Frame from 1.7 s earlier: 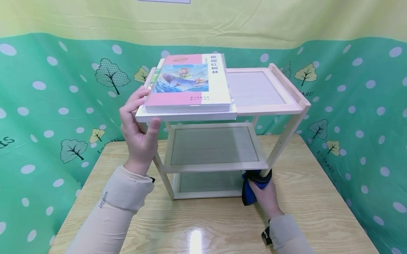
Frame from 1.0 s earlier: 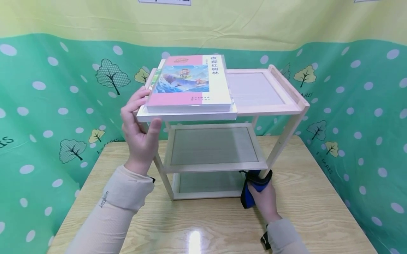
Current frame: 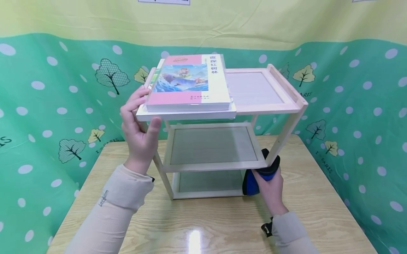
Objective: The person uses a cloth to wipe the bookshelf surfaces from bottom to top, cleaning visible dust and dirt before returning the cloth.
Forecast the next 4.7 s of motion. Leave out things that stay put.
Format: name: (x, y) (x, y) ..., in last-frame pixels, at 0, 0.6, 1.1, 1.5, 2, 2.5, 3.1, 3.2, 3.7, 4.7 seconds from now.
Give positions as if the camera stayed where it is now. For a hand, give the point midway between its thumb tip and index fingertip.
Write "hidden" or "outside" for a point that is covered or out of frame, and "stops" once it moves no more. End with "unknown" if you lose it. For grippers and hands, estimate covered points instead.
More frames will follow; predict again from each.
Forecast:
blue cloth with black trim: (258, 177) (258, 178) (255, 182) (254, 185) (253, 186) (255, 188) (264, 192) (266, 193) (260, 188) (203, 153)
left hand: (147, 108) (147, 108) (147, 107) (147, 107) (147, 107) (147, 107) (147, 108) (147, 108) (136, 104) (131, 101)
right hand: (258, 163) (259, 166) (256, 171) (255, 174) (254, 176) (255, 182) (267, 186) (270, 186) (262, 182) (202, 150)

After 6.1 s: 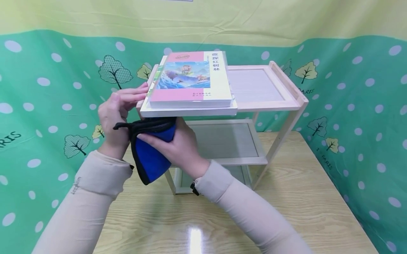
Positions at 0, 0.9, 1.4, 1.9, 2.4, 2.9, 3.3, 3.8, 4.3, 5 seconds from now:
blue cloth with black trim: (151, 147) (151, 144) (154, 148) (155, 150) (158, 153) (160, 157) (161, 157) (162, 155) (164, 150) (161, 151)
left hand: (127, 91) (147, 105) stops
right hand: (149, 120) (143, 122) (146, 132) (148, 141) (146, 143) (150, 144) (155, 144) (157, 143) (157, 129) (154, 127)

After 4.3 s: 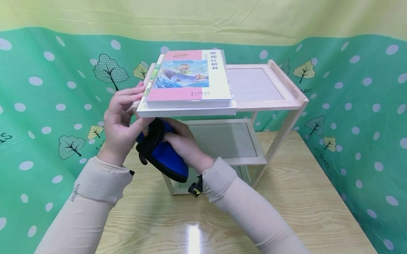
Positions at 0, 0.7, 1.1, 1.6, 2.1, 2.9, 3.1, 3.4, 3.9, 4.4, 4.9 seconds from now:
blue cloth with black trim: (162, 151) (159, 152) (157, 155) (158, 157) (158, 160) (157, 157) (156, 157) (155, 157) (154, 157) (152, 154) (150, 150)
right hand: (154, 130) (151, 128) (147, 130) (148, 136) (149, 140) (150, 148) (147, 152) (145, 149) (144, 145) (142, 139) (139, 126)

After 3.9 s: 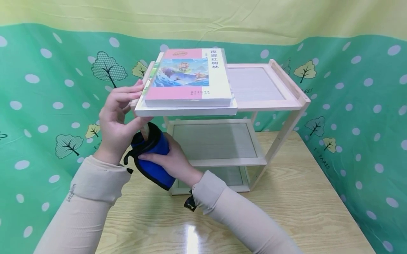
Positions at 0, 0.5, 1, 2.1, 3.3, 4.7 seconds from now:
blue cloth with black trim: (153, 157) (150, 154) (149, 150) (151, 156) (157, 158) (168, 162)
right hand: (142, 145) (140, 138) (138, 126) (142, 143) (151, 149) (163, 156)

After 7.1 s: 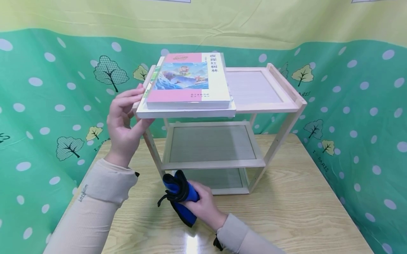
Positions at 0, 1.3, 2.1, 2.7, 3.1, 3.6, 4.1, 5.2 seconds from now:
blue cloth with black trim: (181, 196) (173, 193) (161, 190) (158, 188) (159, 186) (160, 186) (162, 189) (165, 190)
right hand: (176, 194) (166, 182) (154, 179) (148, 176) (152, 174) (152, 175) (153, 179) (159, 187)

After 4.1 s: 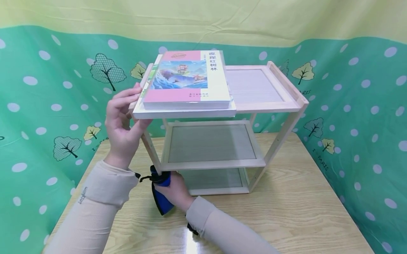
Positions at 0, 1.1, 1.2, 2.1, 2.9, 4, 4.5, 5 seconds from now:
right hand: (152, 179) (157, 187) (158, 185) (166, 176) (168, 177) (158, 181) stops

